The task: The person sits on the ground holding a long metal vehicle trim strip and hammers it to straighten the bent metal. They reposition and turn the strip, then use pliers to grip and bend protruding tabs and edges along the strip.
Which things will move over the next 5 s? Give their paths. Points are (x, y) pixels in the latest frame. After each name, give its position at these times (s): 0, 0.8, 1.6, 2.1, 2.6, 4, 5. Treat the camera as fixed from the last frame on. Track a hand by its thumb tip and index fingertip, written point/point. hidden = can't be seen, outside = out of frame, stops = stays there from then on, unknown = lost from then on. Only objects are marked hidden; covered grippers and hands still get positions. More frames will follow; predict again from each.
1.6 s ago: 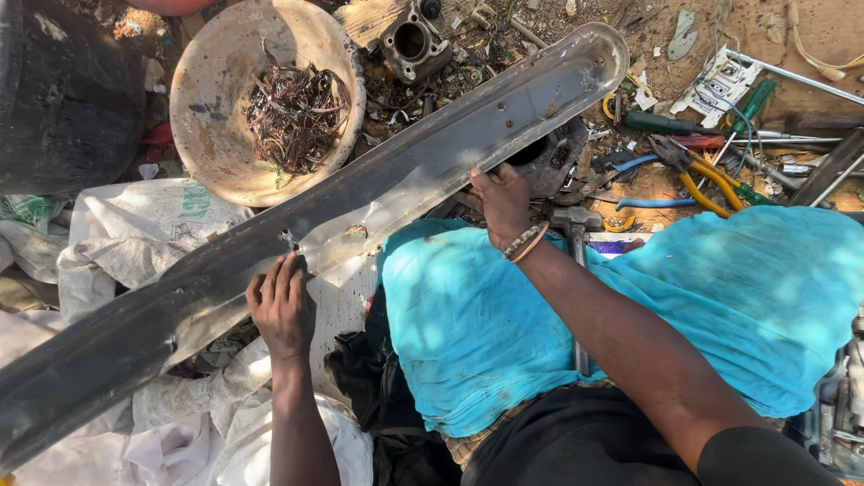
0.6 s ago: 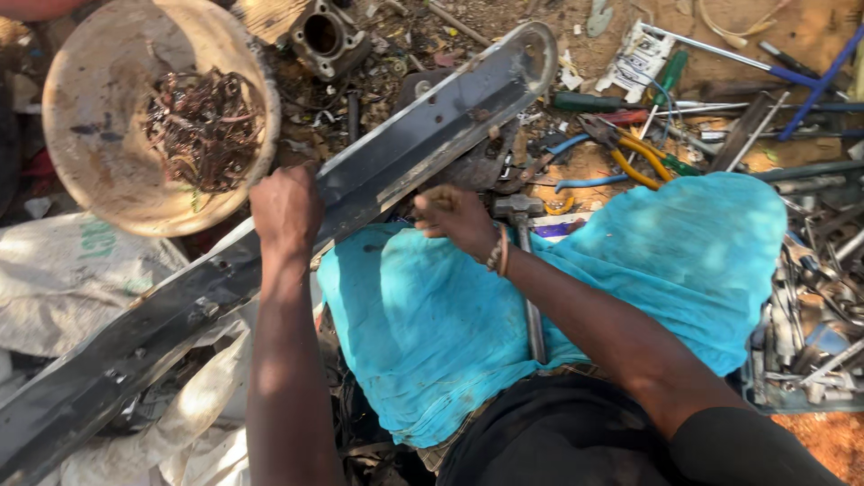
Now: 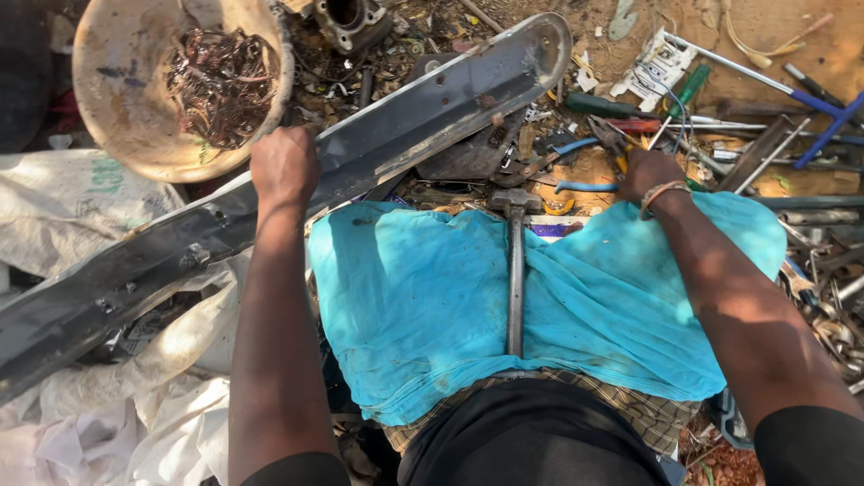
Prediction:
long grey metal trim strip: (182, 247) (177, 255) (181, 238) (186, 229) (186, 236) (174, 244) (188, 231)
yellow-handled pliers: (618, 146) (561, 162) (552, 101) (562, 102) (553, 99) (581, 133) (581, 133)
metal-handled hammer: (516, 263) (516, 263) (516, 263) (516, 263) (516, 263) (529, 257) (477, 121)
left hand: (308, 142)/(314, 141) (307, 153)/(315, 155) (311, 137)/(321, 138) (312, 141)/(321, 143) (315, 138)/(321, 141) (331, 153)/(312, 139) (345, 138)/(313, 119)
right hand: (612, 185)/(629, 169) (559, 174)/(548, 166) (589, 118)/(579, 81) (590, 113)/(572, 76) (587, 120)/(564, 86) (522, 291)/(531, 252) (493, 185)/(504, 164)

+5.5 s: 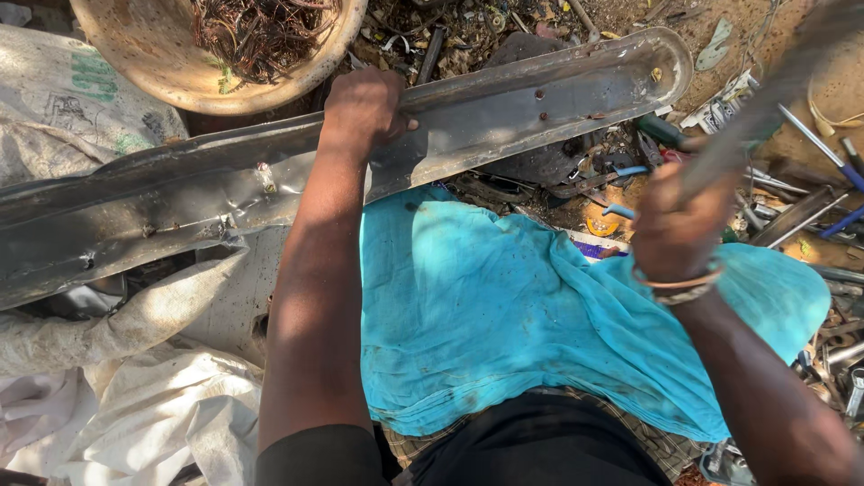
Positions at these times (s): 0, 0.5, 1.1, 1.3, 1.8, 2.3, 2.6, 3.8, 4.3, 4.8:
long grey metal trim strip: (219, 192) (222, 188) (226, 195) (228, 197) (232, 204) (245, 206) (248, 203) (251, 204) (254, 183) (227, 188)
metal-handled hammer: (749, 115) (847, 141) (630, 147) (590, 148) (629, 132) (705, 107) (694, 119) (609, 305) (592, 304) (592, 304)
left hand: (418, 127)/(386, 95) (416, 127)/(389, 99) (422, 127)/(398, 93) (422, 125)/(398, 88) (431, 136)/(403, 100) (444, 138)/(414, 102) (446, 136)/(415, 102) (444, 92)/(418, 72) (444, 98)/(423, 45) (530, 162)/(526, 137)
right hand: (668, 169)/(704, 147) (759, 158)/(794, 131) (753, 177)/(802, 153) (593, 216)/(613, 193) (614, 191)/(638, 167) (672, 194)/(704, 172) (689, 213)/(714, 183) (619, 311)/(628, 293) (572, 127)/(576, 125) unknown

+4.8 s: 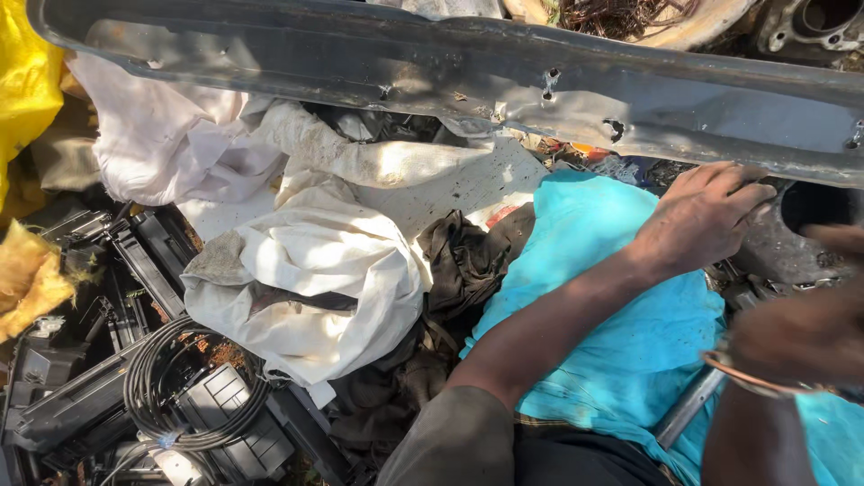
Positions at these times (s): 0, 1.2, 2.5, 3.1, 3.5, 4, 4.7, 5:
long grey metal trim strip: (479, 78) (530, 108) (449, 97) (501, 97) (459, 97) stops
metal-handled hammer: (695, 398) (695, 398) (695, 398) (695, 398) (695, 398) (692, 381) outside outside
left hand: (757, 217)/(773, 191) (673, 211)/(655, 205) (616, 166)/(616, 173) (764, 229)/(775, 165) (713, 141)/(708, 135) (715, 129)/(705, 131) (714, 126)/(702, 131) (708, 128)/(701, 130)

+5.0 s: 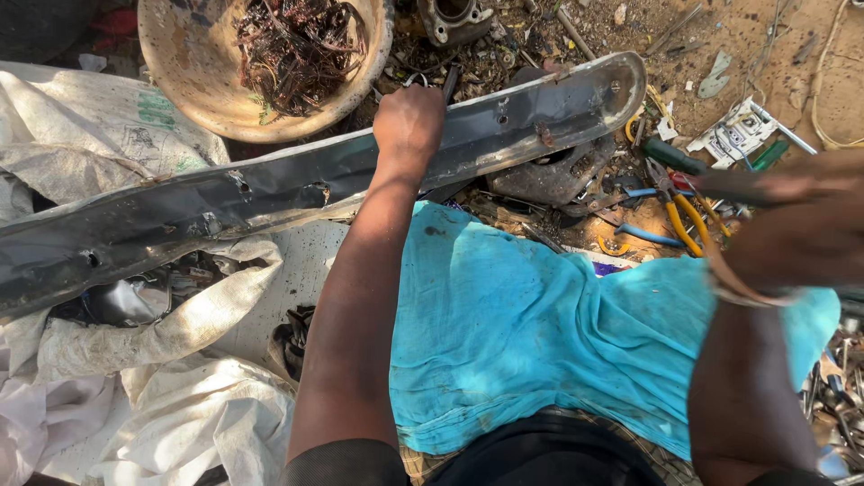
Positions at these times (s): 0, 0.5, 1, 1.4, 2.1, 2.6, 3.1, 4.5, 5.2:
metal-handled hammer: (756, 189) (771, 252) (689, 177) (573, 201) (603, 318) (657, 327) (659, 314) (642, 310) (630, 291)
short steel chisel: (540, 238) (540, 238) (540, 238) (540, 238) hidden hidden hidden (608, 223) (561, 116)
left hand: (426, 108)/(425, 111) (428, 117)/(428, 120) (430, 120)/(430, 124) (431, 127)/(430, 131) (492, 162)/(481, 145) (560, 255)/(557, 254) (567, 259)/(569, 251) (586, 228)/(595, 208) (570, 127)/(559, 117)
right hand: (716, 200)/(752, 174) (764, 223)/(758, 217) (630, 235)/(645, 234) (582, 214)/(605, 198) (572, 325)/(573, 321) (646, 335)/(614, 318) (631, 313)/(624, 308) (627, 309)/(621, 297) (622, 302)/(611, 284)

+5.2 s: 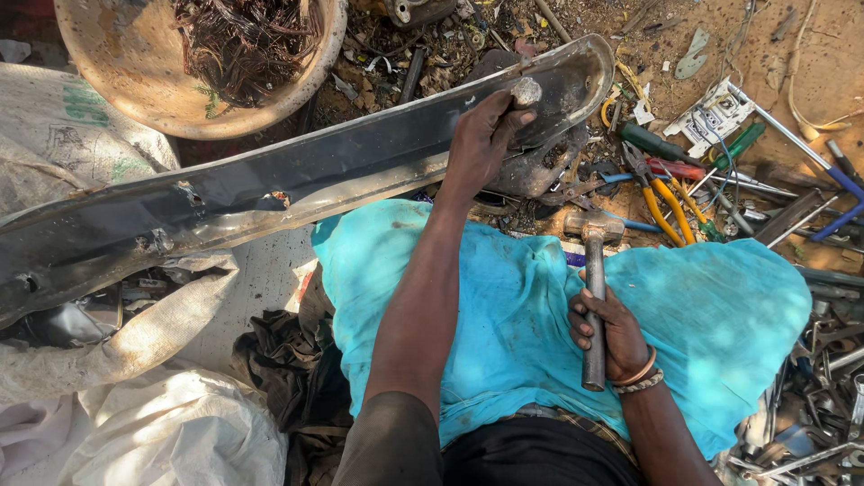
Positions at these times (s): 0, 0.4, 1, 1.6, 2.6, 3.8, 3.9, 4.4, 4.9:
metal-handled hammer: (594, 283) (594, 280) (594, 281) (792, 284) (756, 268) (778, 200) (779, 192) (739, 141) (692, 151)
short steel chisel: (521, 103) (523, 102) (534, 106) (542, 110) (512, 99) (525, 110) (524, 109) (518, 109) (518, 115)
left hand: (532, 114)/(521, 103) (530, 116)/(524, 92) (523, 123)/(527, 90) (531, 131)/(529, 99) (519, 122)/(512, 94) stops
right hand: (589, 292)/(579, 273) (588, 291)/(578, 273) (600, 279)/(579, 273) (792, 290)/(821, 274) (659, 291)/(690, 288) (687, 198)/(699, 213) (684, 187)/(692, 196) (624, 196)/(655, 193) (618, 207)/(647, 201)

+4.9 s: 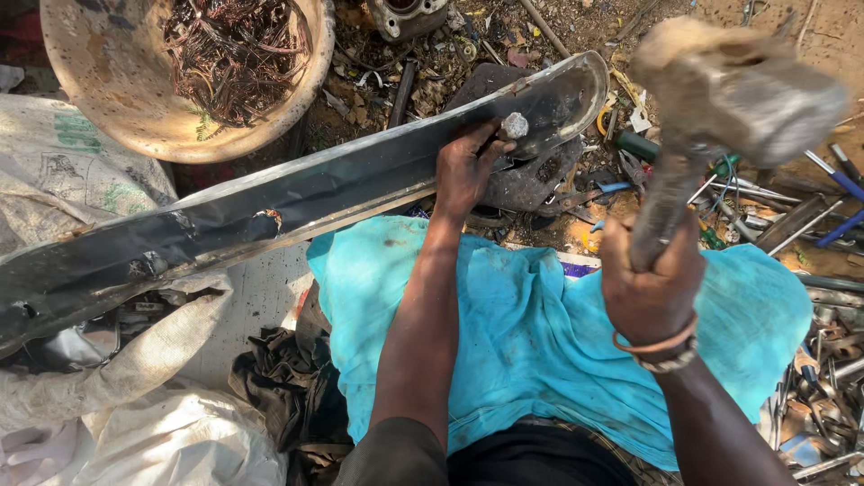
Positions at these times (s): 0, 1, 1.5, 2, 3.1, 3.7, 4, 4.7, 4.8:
long grey metal trim strip: (143, 248) (143, 248) (138, 242) (124, 231) (95, 254) stops
metal-handled hammer: (675, 182) (594, 316) (569, 305) stops
short steel chisel: (509, 131) (513, 234) (513, 234) hidden hidden hidden hidden hidden hidden
left hand: (504, 143)/(499, 118) (479, 205)/(487, 185) (417, 160)/(428, 143) (426, 136)/(428, 117) (197, 312)/(206, 321) (200, 330)/(209, 322) (201, 342)/(203, 333) (423, 337)/(414, 312) (326, 267)/(347, 257)
right hand: (606, 231)/(634, 226) (584, 356)/(592, 312) (536, 198)/(543, 185) (504, 133)/(504, 126) (483, 138)/(477, 125) (520, 121)/(530, 87) unknown

